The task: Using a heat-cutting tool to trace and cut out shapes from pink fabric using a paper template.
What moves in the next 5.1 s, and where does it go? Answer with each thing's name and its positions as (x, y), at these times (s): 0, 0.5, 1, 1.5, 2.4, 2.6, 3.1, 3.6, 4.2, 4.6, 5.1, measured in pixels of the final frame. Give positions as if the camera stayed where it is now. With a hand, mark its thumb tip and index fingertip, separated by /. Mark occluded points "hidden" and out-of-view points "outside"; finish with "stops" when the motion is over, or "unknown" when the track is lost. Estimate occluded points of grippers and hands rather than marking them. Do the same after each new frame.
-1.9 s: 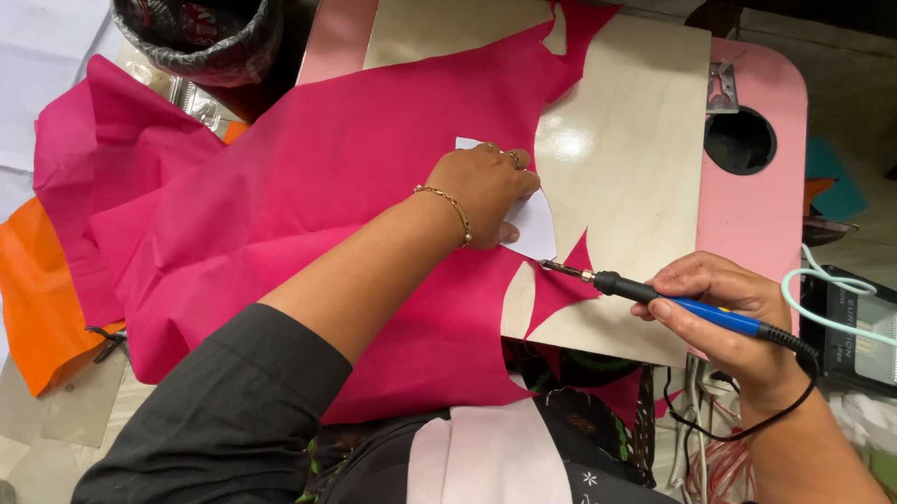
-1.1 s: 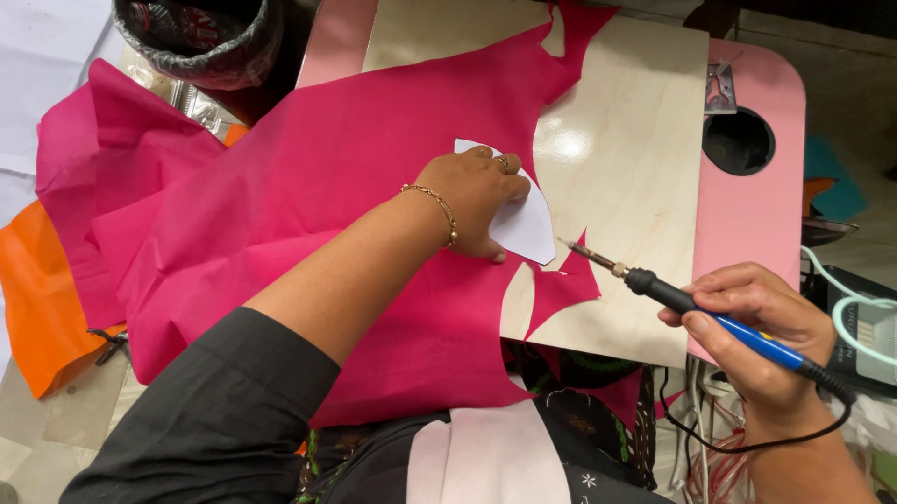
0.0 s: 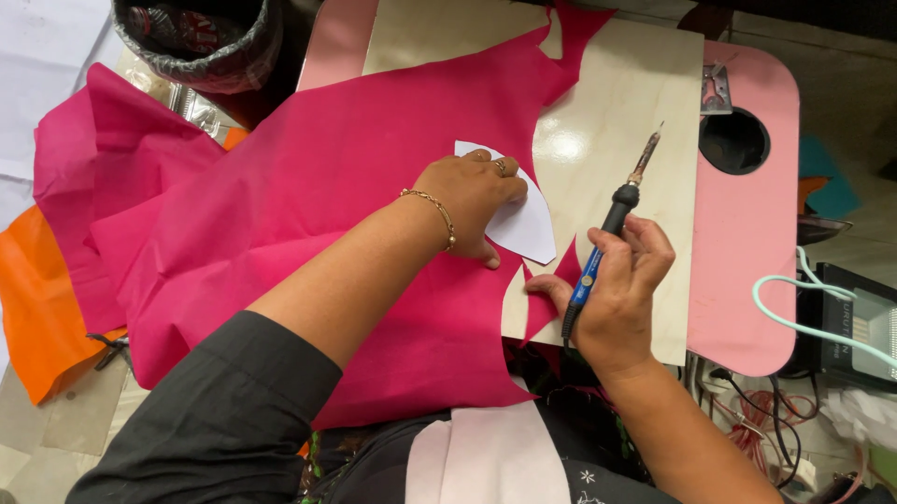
blue and black soldering iron: (608, 234) (596, 247) (631, 300) (627, 293) (615, 287) (619, 287) (625, 286) (632, 287) (639, 289) (641, 289) (652, 294)
right hand: (523, 280)/(595, 236) (515, 297)/(582, 253) (626, 310)/(629, 305) (622, 306)/(627, 300) (604, 294)/(609, 294) (608, 295)/(613, 294) (618, 296)/(626, 295) (624, 300)/(632, 292) (635, 305)/(642, 294) (637, 305)/(645, 296) (647, 305)/(651, 300)

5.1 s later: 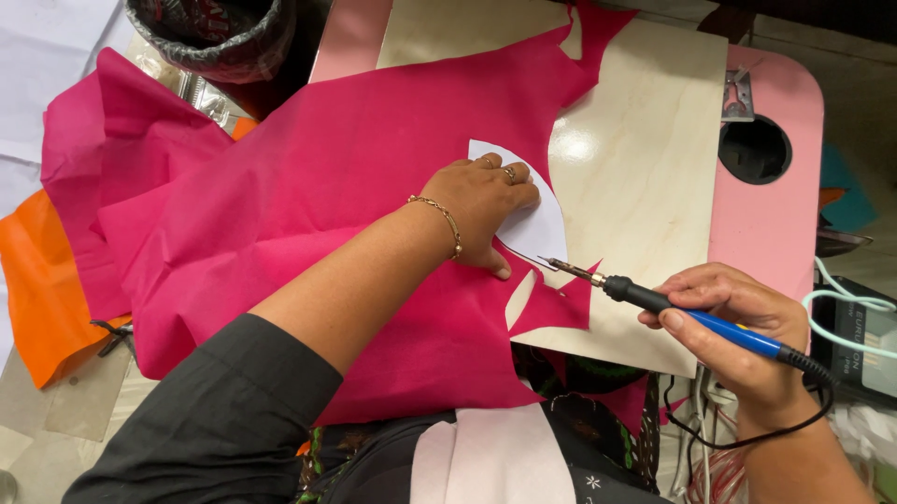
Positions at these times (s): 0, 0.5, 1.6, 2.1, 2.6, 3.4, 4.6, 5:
blue and black soldering iron: (670, 308) (643, 299) (543, 298) (541, 294) (539, 295) (542, 294) (553, 297) (553, 298)
left hand: (505, 280)/(525, 207) (482, 268)/(531, 204) (475, 274)/(539, 187) (474, 276)/(538, 188) (476, 277)/(538, 185) (474, 275)/(538, 185) (474, 275)/(534, 190) (474, 271)/(530, 201)
right hand: (664, 319)/(668, 314) (633, 311)/(641, 304) (529, 297)/(542, 291) (529, 295)/(539, 288) (525, 294)/(538, 290) (530, 294)/(541, 288) (543, 300)/(551, 296) (545, 301)/(553, 297)

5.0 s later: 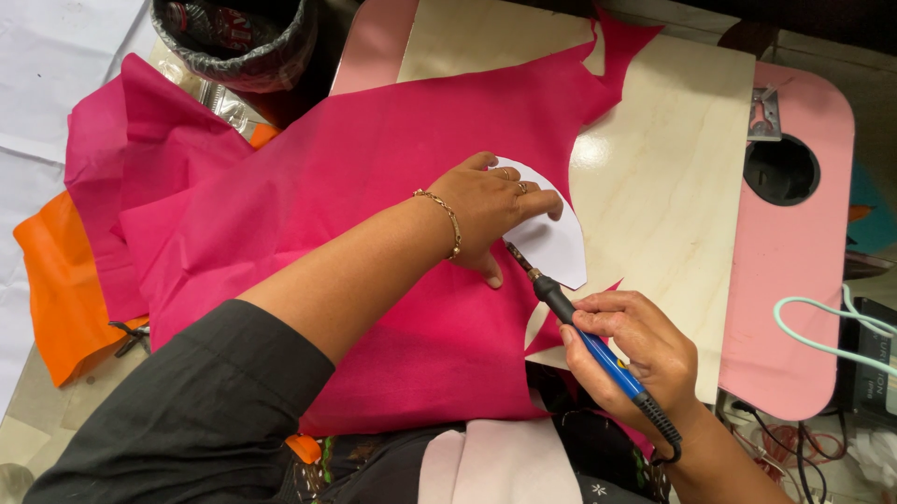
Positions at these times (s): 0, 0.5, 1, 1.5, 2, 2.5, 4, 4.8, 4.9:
blue and black soldering iron: (575, 323) (579, 326) (585, 329) (592, 336) (596, 338) (602, 342) (683, 366) (755, 373) (765, 368)
pink fabric sheet: (338, 223) (338, 223) (338, 223) (338, 223) (338, 223) (338, 223) (338, 223) (336, 247) (337, 248)
white petal-shaped paper template: (542, 228) (542, 228) (542, 228) (542, 228) (542, 228) (542, 228) (542, 228) (523, 206) (524, 206)
left hand: (491, 288)/(549, 218) (494, 290)/(538, 225) (495, 291)/(539, 226) (494, 290)/(540, 223) (494, 291)/(540, 224) (494, 292)/(540, 223) (492, 290)/(538, 227) (612, 273)/(569, 193) (608, 277)/(566, 200)
right hand: (567, 326)/(575, 324) (570, 330)/(581, 324) (577, 335)/(585, 328) (583, 340)/(595, 335) (588, 344)/(600, 336) (594, 347)/(606, 340) (663, 363)/(684, 364) (738, 368)/(762, 375) (752, 364)/(774, 367)

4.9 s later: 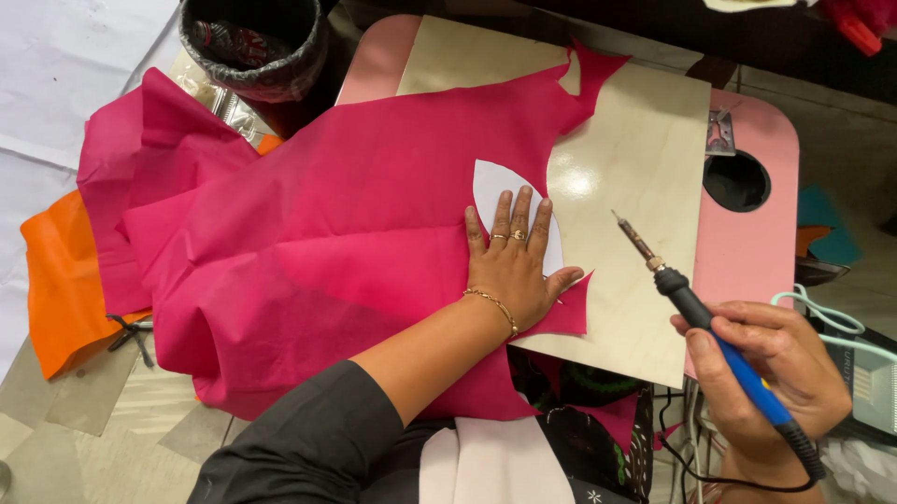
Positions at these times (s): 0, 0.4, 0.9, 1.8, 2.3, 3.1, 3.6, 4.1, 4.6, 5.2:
blue and black soldering iron: (708, 330) (697, 297) (664, 173) (558, 113) (546, 135) (472, 144) (463, 149) (463, 147) (462, 144) (461, 140)
pink fabric sheet: (336, 235) (333, 249) (328, 272) (319, 265) stops
white petal-shaped paper template: (507, 206) (508, 223) (511, 245) stops
left hand: (581, 269)/(544, 201) (579, 294)/(547, 224) (577, 323)/(541, 249) (584, 356)/(530, 274) (586, 348)/(533, 287) (588, 352)/(534, 294) (588, 353)/(536, 297) (587, 354)/(534, 297) (588, 348)/(527, 267) (590, 342)/(524, 261)
right hand: (697, 327)/(715, 329) (677, 290)/(701, 294) (663, 167)/(666, 185) (548, 121)/(555, 103) (535, 133)/(545, 141) (462, 164)/(476, 167) (454, 168)/(468, 173) (453, 166)/(468, 173) (452, 164)/(464, 169) (452, 160)/(464, 165)

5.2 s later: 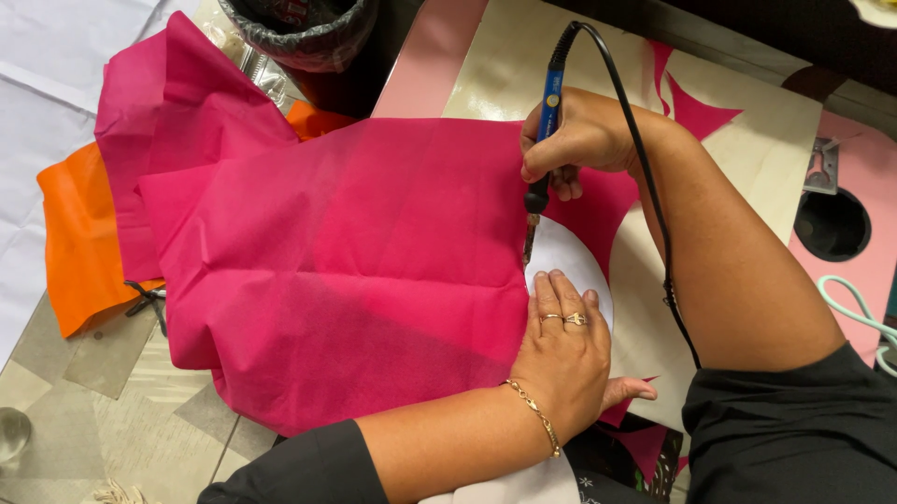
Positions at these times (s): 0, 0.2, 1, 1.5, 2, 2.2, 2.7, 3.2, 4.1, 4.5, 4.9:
blue and black soldering iron: (544, 154) (546, 152) (549, 146) (551, 142) (553, 137) (554, 135) (552, 139) (558, 131) (543, 160) (538, 167) (538, 166)
left hand: (655, 395)/(588, 293) (658, 395)/(587, 292) (660, 382)/(586, 291) (659, 385)/(587, 291) (656, 378)/(589, 292) (654, 372)/(587, 294) (657, 381)/(587, 293) (654, 369)/(589, 296) (655, 388)/(582, 302) stops
right hand: (530, 176)/(543, 184) (531, 174)/(543, 182) (533, 168)/(548, 177) (536, 166)/(550, 174) (536, 159)/(550, 168) (539, 157)/(551, 167) (536, 163)/(549, 172) (542, 154)/(553, 162) (528, 184)/(542, 190) (525, 191)/(540, 198) (526, 190)/(539, 198)

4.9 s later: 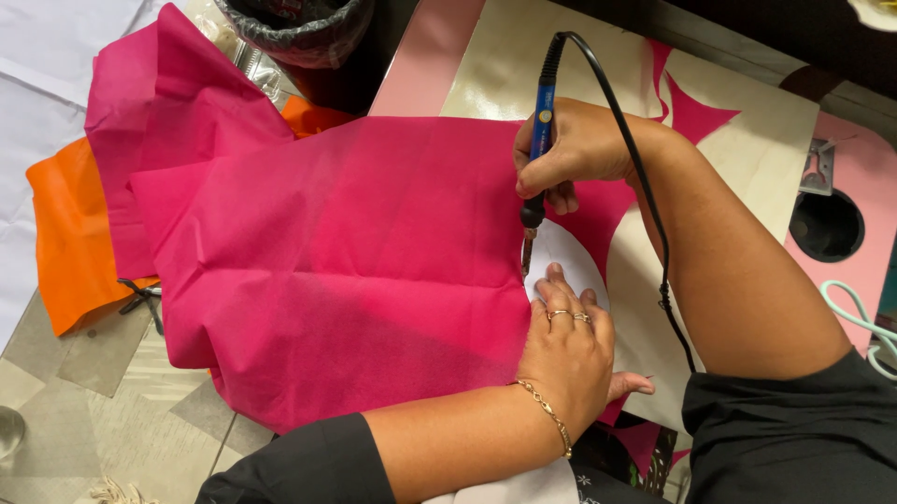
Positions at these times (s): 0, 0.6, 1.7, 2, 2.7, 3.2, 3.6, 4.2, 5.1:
blue and black soldering iron: (537, 168) (545, 153) (555, 136) (556, 134) (560, 128) (565, 124) (567, 121) (571, 119) (573, 113)
left hand: (653, 388)/(582, 297) (657, 384)/(583, 294) (656, 368)/(585, 295) (655, 365)/(587, 295) (654, 365)/(587, 299) (650, 366)/(572, 262) (649, 358)/(568, 262) (642, 353)/(568, 264) (642, 356)/(571, 265)
right hand: (524, 192)/(538, 199) (529, 176)/(542, 183) (539, 157)/(551, 166) (540, 156)/(552, 164) (544, 150)/(553, 156) (548, 146)/(554, 151) (550, 142)/(559, 150) (555, 137)/(560, 144) (559, 132)/(561, 138)

